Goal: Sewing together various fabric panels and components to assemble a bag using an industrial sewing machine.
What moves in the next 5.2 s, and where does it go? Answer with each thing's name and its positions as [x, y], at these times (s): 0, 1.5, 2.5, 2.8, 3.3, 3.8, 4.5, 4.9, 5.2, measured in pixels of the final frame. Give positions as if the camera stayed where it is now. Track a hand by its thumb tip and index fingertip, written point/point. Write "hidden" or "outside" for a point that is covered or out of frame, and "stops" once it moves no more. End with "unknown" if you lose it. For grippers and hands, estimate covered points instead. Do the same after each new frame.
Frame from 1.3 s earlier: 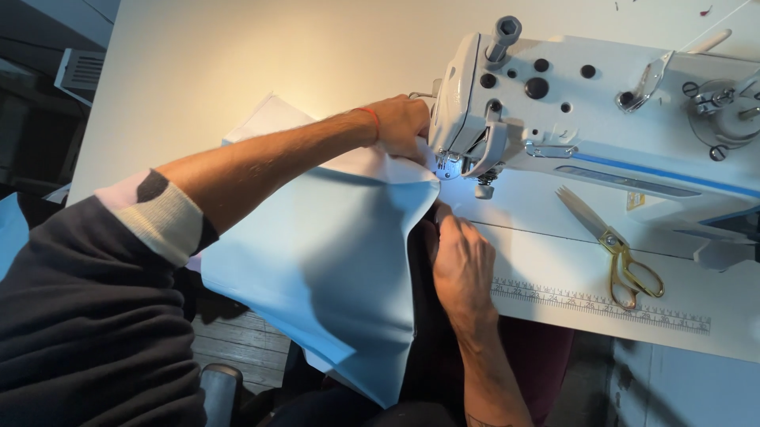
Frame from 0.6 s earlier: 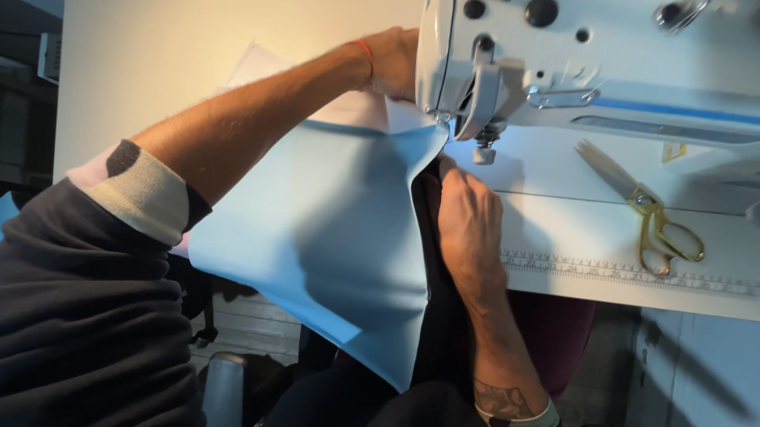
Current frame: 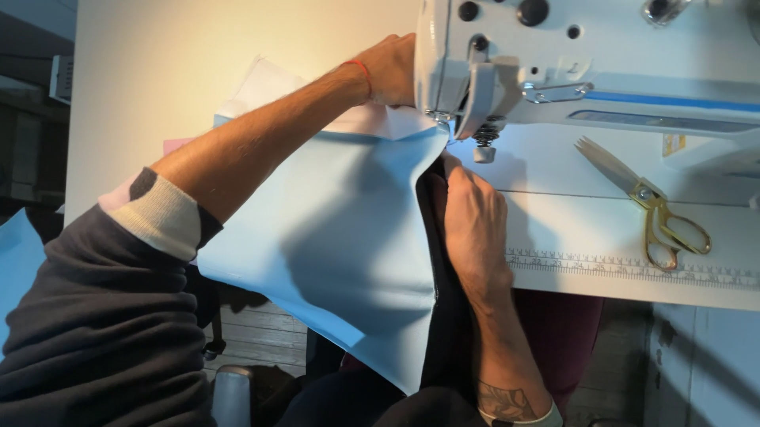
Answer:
blue, black, white and pink fabric bag panels: [330, 223] [330, 217] [325, 243] [320, 247] [311, 251] [303, 225] [303, 227] [300, 226] [298, 222]
left hand: [440, 109]/[452, 77] [413, 97]/[440, 73] [216, 228]/[167, 206] [245, 222]/[216, 214] [225, 198]/[202, 160] [418, 232]/[415, 206] [426, 212]/[423, 189] [430, 215]/[426, 192] [430, 220]/[425, 190]
right hand: [452, 183]/[451, 179] [439, 176]/[443, 149] [443, 296]/[457, 264] [434, 297]/[450, 293] [413, 301]/[426, 279] [416, 301]/[423, 265] [421, 299]/[424, 273] [423, 299]/[432, 270] [464, 218]/[474, 194]

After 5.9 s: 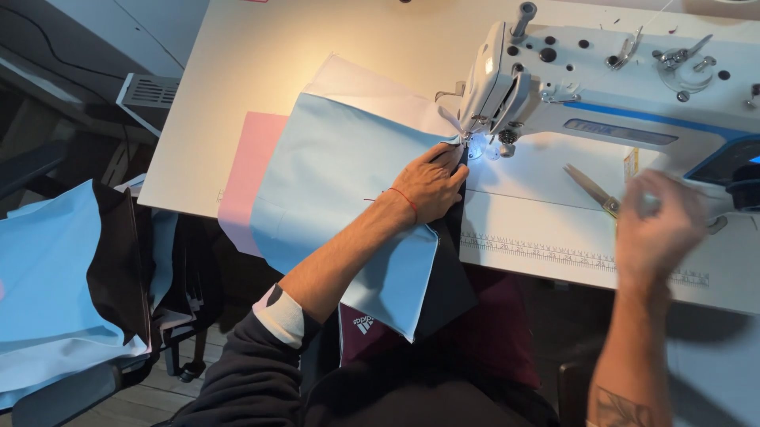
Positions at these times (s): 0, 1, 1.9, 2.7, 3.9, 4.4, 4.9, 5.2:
blue, black, white and pink fabric bag panels: [347, 190] [348, 187] [354, 185] [359, 176] [355, 173] [353, 169] [358, 168] [356, 163]
left hand: [460, 199]/[456, 174] [459, 194]/[457, 169] [456, 222]/[452, 185] [468, 215]/[435, 208] [444, 207]/[458, 170] [445, 203]/[459, 164] [446, 198]/[457, 162] [445, 193]/[457, 159]
right hand: [628, 188]/[637, 183] [542, 246]/[545, 242] [460, 273]/[466, 268] [439, 282]/[442, 288] [443, 284]/[438, 281] [445, 282]/[439, 280] [446, 279]/[439, 278] [447, 275]/[441, 273]

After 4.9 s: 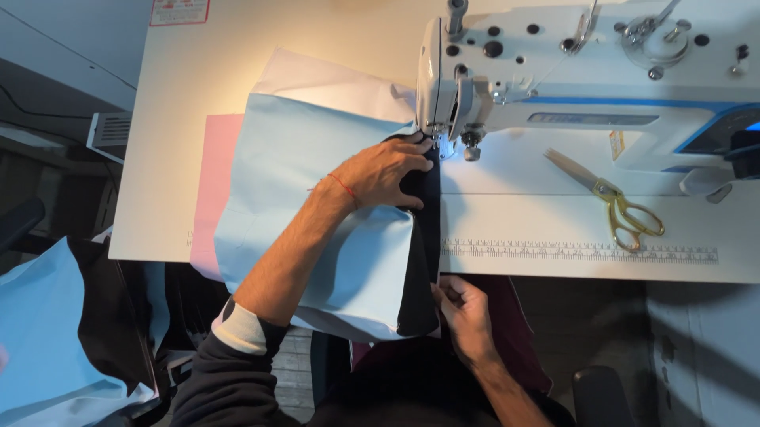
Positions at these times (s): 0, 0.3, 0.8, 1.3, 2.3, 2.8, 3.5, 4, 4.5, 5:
blue, black, white and pink fabric bag panels: [323, 187] [321, 182] [315, 176] [318, 174] [322, 169] [315, 171] [320, 161] [320, 156] [322, 149] [322, 144]
left hand: [418, 205]/[425, 166] [416, 201]/[425, 164] [428, 208]/[414, 172] [415, 215]/[421, 178] [425, 212]/[414, 194] [419, 211]/[430, 168] [422, 194]/[428, 156] [424, 183]/[424, 142] [425, 173]/[434, 124] [426, 163]/[437, 119]
right hand: [431, 288]/[425, 287] [432, 284]/[426, 282] [426, 278]/[426, 286] [426, 280]/[434, 291] [429, 281]/[430, 292] [430, 286]/[424, 285] [430, 280]/[424, 276] [433, 274]/[425, 280] [439, 268]/[425, 285] [440, 274]/[425, 271]

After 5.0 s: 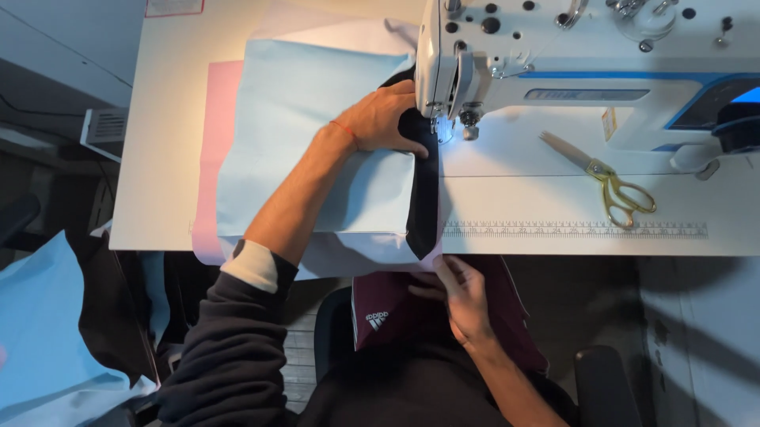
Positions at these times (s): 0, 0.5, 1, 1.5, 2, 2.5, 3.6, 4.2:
blue, black, white and pink fabric bag panels: [318, 136] [323, 147] [336, 143] [338, 142] [339, 150] [336, 155] [318, 147] [320, 137]
left hand: [421, 155]/[432, 112] [395, 258]/[417, 254] [399, 248]/[390, 247] [401, 251]/[409, 251] [414, 264]/[419, 260] [420, 275]/[411, 265] [422, 210]/[385, 187] [391, 163]/[410, 164]
right hand: [436, 264]/[422, 262] [441, 266]/[426, 264] [440, 262]/[427, 264] [444, 260]/[430, 253] [449, 262]/[429, 258] [434, 261]/[429, 261] [423, 259]/[413, 272] [369, 202]/[378, 208]

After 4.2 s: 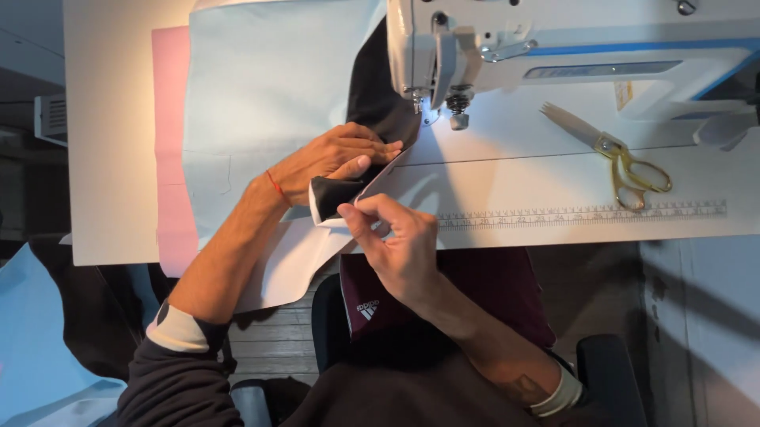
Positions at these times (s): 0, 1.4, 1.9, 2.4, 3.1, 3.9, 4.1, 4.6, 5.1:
blue, black, white and pink fabric bag panels: [283, 140] [286, 156] [281, 153] [279, 153] [278, 148] [283, 139] [278, 138] [285, 131] [289, 127]
left hand: [369, 162]/[393, 157] [408, 222]/[398, 160] [407, 222]/[394, 159] [406, 215]/[395, 157] [405, 206]/[398, 150] [409, 189]/[402, 139] [396, 191]/[398, 165] [378, 233]/[386, 223] [381, 247]/[398, 231]
right hand: [347, 212]/[359, 216] [413, 264]/[413, 279] [416, 264]/[410, 274] [415, 263]/[424, 250] [416, 264]/[413, 247] [418, 271]/[424, 244] [425, 274]/[426, 253] [404, 301]/[391, 277] [346, 277]/[339, 263]

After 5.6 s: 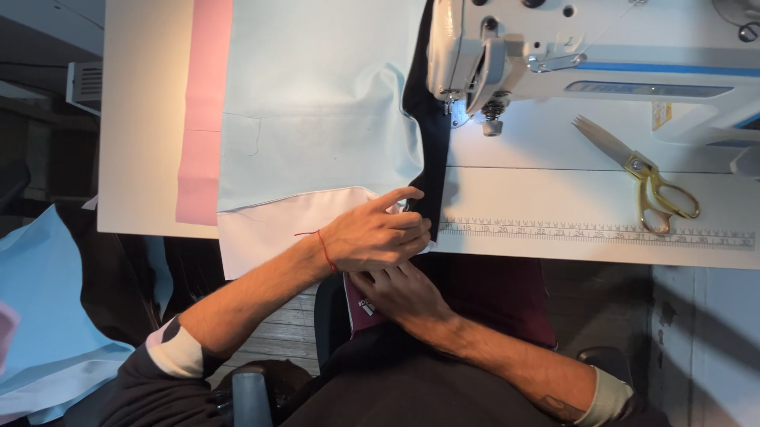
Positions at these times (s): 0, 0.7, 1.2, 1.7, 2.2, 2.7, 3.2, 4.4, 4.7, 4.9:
blue, black, white and pink fabric bag panels: [323, 123] [318, 118] [318, 118] [317, 114] [317, 103] [320, 99] [318, 91] [315, 88] [315, 91] [317, 84]
left hand: [405, 241]/[424, 230] [415, 243]/[427, 233] [419, 239]/[427, 229] [421, 235]/[425, 224] [423, 233]/[428, 206] [423, 242]/[427, 200] [426, 233]/[428, 193] [416, 188]/[423, 178] stops
right hand: [369, 277]/[361, 262] [436, 195]/[440, 160] [425, 202]/[429, 157] [426, 199]/[429, 152] [425, 183]/[430, 140] [429, 182]/[439, 150] [434, 169]/[442, 137] [419, 258]/[421, 233] [354, 275]/[373, 213] [348, 268]/[369, 209]

